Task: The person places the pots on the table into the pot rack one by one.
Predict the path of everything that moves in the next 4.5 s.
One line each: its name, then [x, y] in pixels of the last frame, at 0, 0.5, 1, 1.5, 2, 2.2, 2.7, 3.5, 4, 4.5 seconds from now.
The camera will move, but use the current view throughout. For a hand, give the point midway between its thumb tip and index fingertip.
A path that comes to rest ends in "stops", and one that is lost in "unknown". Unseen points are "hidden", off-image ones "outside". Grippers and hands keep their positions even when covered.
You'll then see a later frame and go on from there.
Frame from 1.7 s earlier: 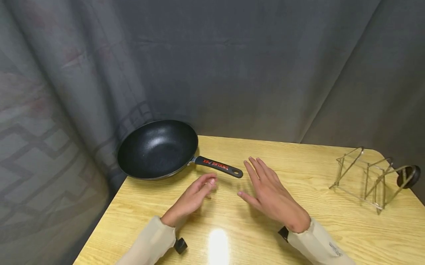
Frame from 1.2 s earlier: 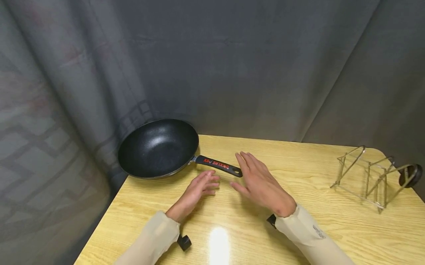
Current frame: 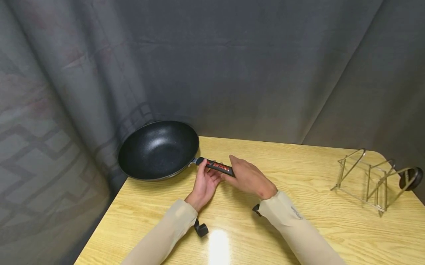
black wok with long handle: [161, 151] [160, 151] [161, 151] [161, 150] [162, 150] [162, 151] [164, 153] [171, 152] [180, 143] [191, 135]
left hand: [212, 162] [211, 156] [211, 153] [208, 153] [207, 155] [207, 155] [206, 166] [215, 179] [225, 179] [235, 178]
right hand: [228, 174] [222, 174] [221, 177] [223, 182] [219, 189] [219, 189] [220, 199] [227, 211] [233, 213] [238, 213]

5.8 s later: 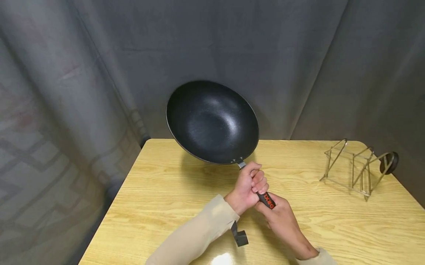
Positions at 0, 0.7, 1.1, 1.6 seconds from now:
black wok with long handle: [214, 124] [237, 120] [248, 116] [265, 116]
left hand: [259, 173] [282, 181] [293, 180] [306, 181]
right hand: [258, 207] [278, 214] [286, 214] [295, 216]

